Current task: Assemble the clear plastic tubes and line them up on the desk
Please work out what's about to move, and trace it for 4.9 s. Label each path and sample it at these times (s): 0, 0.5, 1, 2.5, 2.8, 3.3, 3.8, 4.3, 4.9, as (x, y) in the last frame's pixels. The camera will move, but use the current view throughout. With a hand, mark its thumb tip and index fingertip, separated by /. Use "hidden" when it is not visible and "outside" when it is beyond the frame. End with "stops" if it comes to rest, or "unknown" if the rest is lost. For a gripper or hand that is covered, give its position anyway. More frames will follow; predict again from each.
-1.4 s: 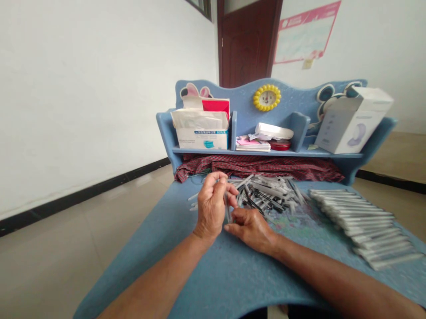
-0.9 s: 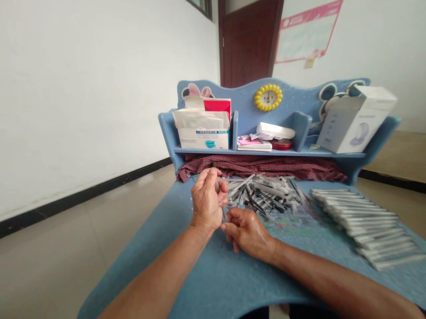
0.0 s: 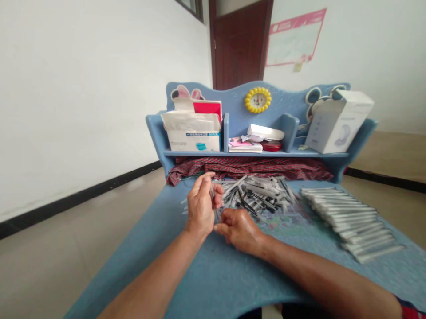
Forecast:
clear plastic pen tube: (216, 206) (214, 213) hidden (226, 216) (230, 213) (236, 208) hidden hidden (231, 204)
left hand: (211, 177)/(215, 176) (221, 181)/(222, 182) (231, 191)/(234, 192) (241, 202)/(241, 214) (242, 206)/(241, 220) (241, 208)/(240, 218) (243, 206)/(242, 211) (243, 203)/(243, 201) (241, 205)/(238, 207)
right hand: (214, 229)/(223, 231) (269, 200)/(265, 203) (265, 203)/(260, 206) (243, 197)/(239, 197) (244, 204)/(245, 206) (242, 203)/(246, 206) (240, 197)/(248, 205) (239, 196)/(249, 203) (237, 198)/(245, 205)

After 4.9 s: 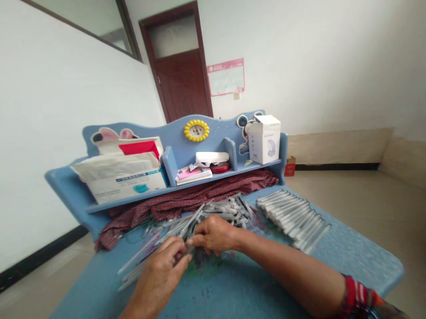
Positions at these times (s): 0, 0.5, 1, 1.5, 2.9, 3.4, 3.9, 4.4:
clear plastic pen tube: (181, 257) (173, 252) (195, 263) (209, 255) (306, 230) hidden hidden hidden
small black pen tip: hidden (173, 222) (191, 230) hidden hidden hidden hidden hidden
left hand: (192, 254)/(190, 258) (179, 236)/(176, 228) (201, 249)/(196, 237) (210, 264)/(210, 246) (223, 284)/(227, 275) (207, 263)/(209, 263) (192, 256)/(194, 260) (189, 257)/(194, 241)
right hand: (188, 246)/(200, 250) (172, 265)/(180, 262) (194, 263)/(195, 264) (220, 251)/(224, 253) (312, 216)/(312, 220) (246, 235)/(249, 236) (231, 221)/(230, 219) (217, 236)/(221, 234)

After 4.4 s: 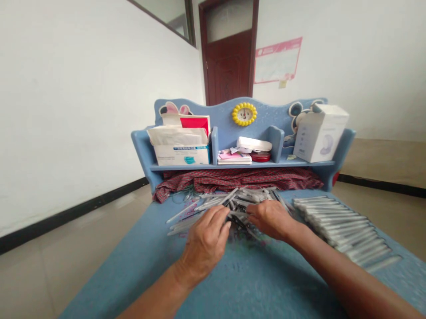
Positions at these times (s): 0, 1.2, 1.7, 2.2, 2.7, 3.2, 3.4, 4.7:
clear plastic pen tube: hidden hidden hidden hidden (213, 221) (215, 227) (226, 226) (237, 232)
left hand: (228, 224)/(233, 212) (221, 221)/(225, 220) (204, 218)/(208, 216) (205, 219)/(210, 216) (209, 226)/(215, 225) (221, 235)/(221, 236) (227, 232)/(226, 230) (235, 238)/(236, 236)
right hand: (250, 215)/(253, 215) (255, 228)/(257, 233) stops

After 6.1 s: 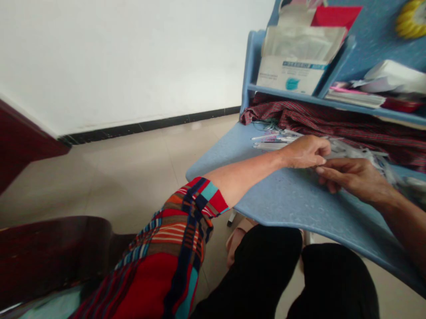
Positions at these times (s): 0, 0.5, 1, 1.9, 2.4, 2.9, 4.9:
clear plastic pen tube: hidden (339, 151) (350, 137) (272, 144) (270, 140) (143, 172) hidden
small black pen tip: (302, 196) (302, 196) (302, 196) (302, 196) (302, 196) (302, 196) (203, 206)
left hand: (321, 160)/(325, 162) (327, 160)/(329, 161) (337, 148)/(341, 144) (274, 155)/(273, 150) (270, 153)/(267, 148) (146, 169)/(141, 167) unknown
right hand: (317, 172)/(319, 179) (325, 154)/(323, 173) (332, 182)/(327, 176) (324, 216)/(317, 214) (329, 219)/(319, 217) (210, 237)/(210, 238) (206, 212)/(209, 210)

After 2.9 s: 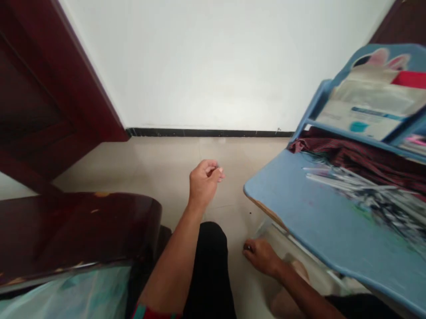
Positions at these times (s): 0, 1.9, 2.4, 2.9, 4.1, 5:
clear plastic pen tube: (220, 170) hidden hidden outside outside outside
small black pen tip: (250, 213) (230, 222) hidden hidden outside outside
right hand: (246, 252)/(244, 254) (228, 224)/(230, 224) unknown

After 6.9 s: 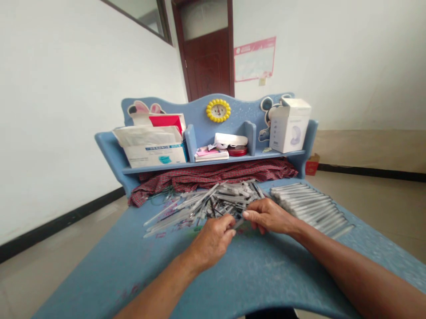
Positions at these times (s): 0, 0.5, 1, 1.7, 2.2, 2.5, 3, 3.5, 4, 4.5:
clear plastic pen tube: (238, 224) (238, 224) (237, 223) (237, 222) (235, 223) (235, 223) (219, 205) (210, 206) (205, 204) (199, 202)
small black pen tip: hidden hidden hidden hidden hidden hidden hidden (220, 228) (217, 225) (213, 219)
left hand: (234, 233)/(235, 235) (232, 231)/(235, 233) (231, 230)/(235, 230) (232, 227)/(235, 230) (227, 230)/(229, 228) (225, 229)/(227, 228) (224, 213)/(220, 220) (216, 201)/(216, 207) (210, 198)/(210, 202) (205, 196)/(205, 201)
right hand: (242, 217)/(253, 227) (242, 216)/(253, 227) (242, 212)/(251, 226) (242, 212)/(254, 225) (240, 215)/(253, 229) (239, 216)/(252, 230) (250, 201)/(251, 207) (252, 209)/(249, 211) (246, 217)/(244, 219) (260, 206)/(257, 207)

